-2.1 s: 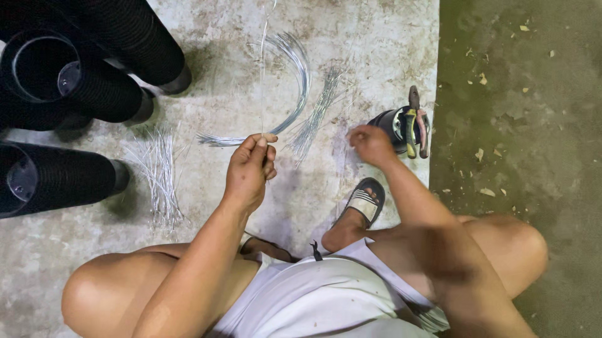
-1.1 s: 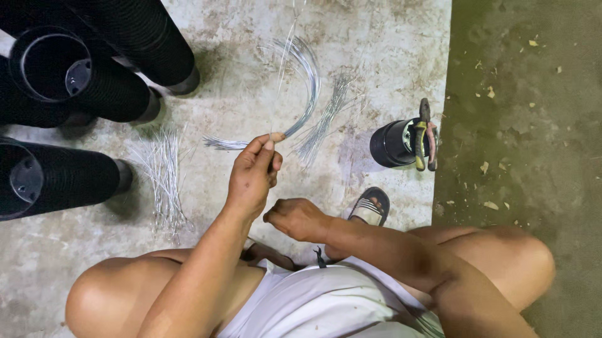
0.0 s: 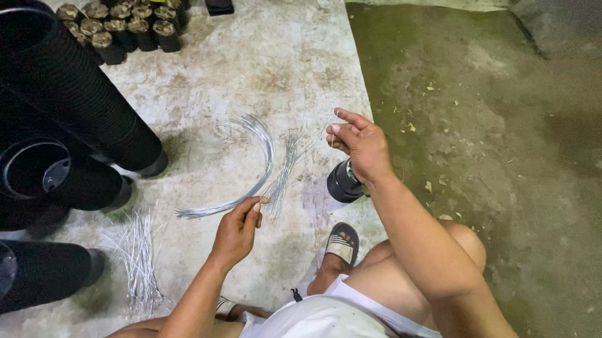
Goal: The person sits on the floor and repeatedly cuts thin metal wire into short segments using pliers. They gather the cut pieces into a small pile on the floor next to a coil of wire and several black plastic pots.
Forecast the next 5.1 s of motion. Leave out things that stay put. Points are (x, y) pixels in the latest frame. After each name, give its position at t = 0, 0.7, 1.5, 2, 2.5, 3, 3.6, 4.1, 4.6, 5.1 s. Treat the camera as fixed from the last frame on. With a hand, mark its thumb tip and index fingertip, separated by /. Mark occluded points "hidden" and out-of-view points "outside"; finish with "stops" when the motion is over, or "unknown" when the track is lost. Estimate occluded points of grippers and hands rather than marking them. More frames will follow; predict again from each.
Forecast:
few long thin wire strands: (297, 163) (301, 166) (300, 167) (295, 159) (304, 165) (308, 166) (304, 167) (304, 167) (297, 179) (285, 185)
left hand: (258, 207)/(267, 201) (264, 212)/(272, 211) (274, 216)/(289, 208) (279, 212)/(294, 202) (291, 211)/(304, 203) (295, 206)/(306, 201) (290, 206)/(303, 204) (274, 211)/(286, 215) (271, 216)/(282, 221) (283, 200)/(281, 186)
right hand: (337, 127)/(337, 113) (342, 120)/(339, 112) (325, 103)/(327, 105) (316, 100)/(318, 100) (326, 100)/(328, 87) (331, 102)/(330, 98) (328, 105)/(327, 102) (355, 111)/(336, 105) (339, 138)/(334, 140) (316, 163)/(315, 165)

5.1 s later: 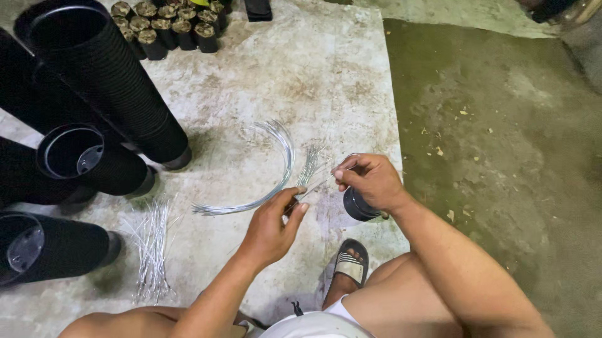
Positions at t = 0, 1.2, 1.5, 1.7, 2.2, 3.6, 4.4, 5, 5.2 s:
few long thin wire strands: (306, 192) (274, 218) (274, 218) (273, 219) (280, 214) (280, 221) (275, 223) (268, 214) (266, 213)
left hand: (302, 207)/(301, 193) (303, 208)/(303, 197) (302, 207)/(302, 200) (301, 206)/(302, 202) (306, 209)/(309, 209) (304, 221)/(305, 219) (309, 229)/(309, 225) (301, 213)/(298, 210) (298, 210)/(299, 204)
right hand: (338, 174)/(337, 176) (320, 194)/(320, 198) (324, 194)/(319, 200) (334, 187)/(320, 195) (329, 200)/(327, 199) (320, 221)/(317, 223) (327, 218)/(324, 214) (316, 216)/(316, 222) (311, 213)/(312, 219)

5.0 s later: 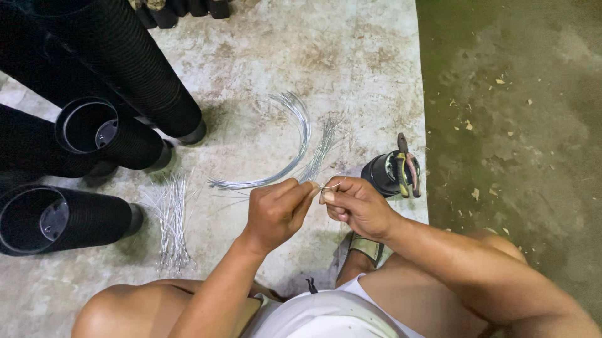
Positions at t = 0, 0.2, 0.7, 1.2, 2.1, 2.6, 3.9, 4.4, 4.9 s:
few long thin wire strands: (280, 193) (278, 192) (282, 200) (291, 204) (278, 204) (285, 203) (278, 205) stops
left hand: (314, 193)/(311, 190) (311, 190)/(312, 184) (320, 198)/(318, 194) (322, 205)/(325, 201) (312, 192)/(312, 187) (314, 201)/(316, 200) (316, 204)/(314, 201) (323, 223)/(323, 219) (321, 217)/(321, 212)
right hand: (330, 196)/(330, 202) (325, 192)/(326, 199) (329, 198)/(337, 196) (332, 196)/(330, 202) (331, 203)/(339, 187) (329, 204)/(332, 194) (329, 204)/(329, 196) (341, 223)/(344, 225) (337, 214)/(339, 212)

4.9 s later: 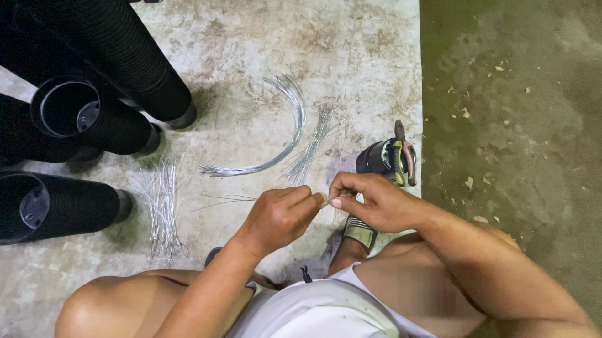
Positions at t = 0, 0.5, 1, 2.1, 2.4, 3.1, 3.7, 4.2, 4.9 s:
pliers with yellow and pink handles: (402, 151) (402, 151) (402, 151) (404, 144) (349, 135) (299, 189) (300, 189) stops
few long thin wire strands: (277, 199) (276, 206) (288, 98) (365, 86) (335, 75) (299, 100) (304, 92) (305, 78) (307, 80)
left hand: (319, 208)/(319, 203) (317, 202)/(314, 201) (327, 196)/(321, 166) (291, 185)/(291, 171) (270, 179)/(267, 167) (251, 181)/(253, 171) (259, 178)/(258, 172) (259, 176)/(262, 173) (262, 172)/(276, 180)
right hand: (336, 205)/(337, 203) (334, 202)/(337, 195) (327, 178)/(322, 180) (406, 159)/(424, 149) (356, 156)/(369, 160) (316, 212)/(312, 205) (318, 207)/(320, 203) (318, 211)/(308, 202) (318, 209)/(316, 201)

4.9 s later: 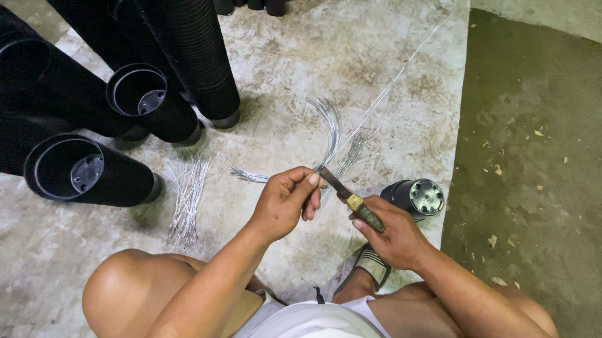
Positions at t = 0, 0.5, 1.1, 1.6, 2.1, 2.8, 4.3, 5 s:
pliers with yellow and pink handles: (354, 202) (354, 202) (356, 204) (355, 199) (349, 198) (350, 201) (352, 202) (380, 178)
few long thin wire strands: (376, 103) (373, 102) (378, 102) (375, 100) (371, 96) (372, 100) (363, 98) (361, 95)
left hand: (315, 176)/(324, 187) (315, 177)/(325, 188) (313, 179)/(324, 189) (318, 181)/(318, 174) (312, 180)/(309, 165) (311, 180)/(312, 168) (315, 177)/(316, 167) (317, 175)/(325, 171)
right hand: (357, 223)/(355, 215) (355, 228)/(344, 210) (355, 226)/(349, 213) (357, 221)/(354, 213) (354, 223)/(355, 215) (351, 228)/(349, 222) (356, 232)/(352, 226) (379, 200)/(374, 202)

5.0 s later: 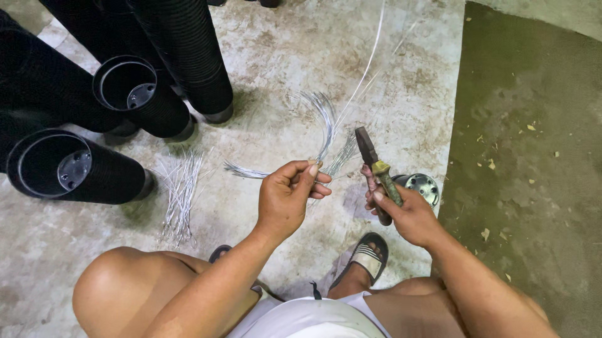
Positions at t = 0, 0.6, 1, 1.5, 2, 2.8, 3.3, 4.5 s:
pliers with yellow and pink handles: (376, 173) (411, 154) (423, 180) stops
few long thin wire strands: (358, 89) (378, 112) (389, 127) (411, 139) (389, 161) (322, 156) (188, 173) hidden
left hand: (314, 170)/(321, 166) (332, 186)/(335, 186) (338, 196)/(341, 191) (341, 194)/(345, 187) (348, 202)/(348, 200) (295, 194)/(294, 195) (185, 205)/(180, 205) (299, 177)/(300, 175)
right hand: (375, 195)/(370, 197) (406, 170)/(413, 175) (414, 192)/(431, 188) (383, 181)/(384, 172) (358, 186)/(351, 189) (360, 202)/(357, 189) (361, 207)/(361, 193) (404, 194)/(397, 170)

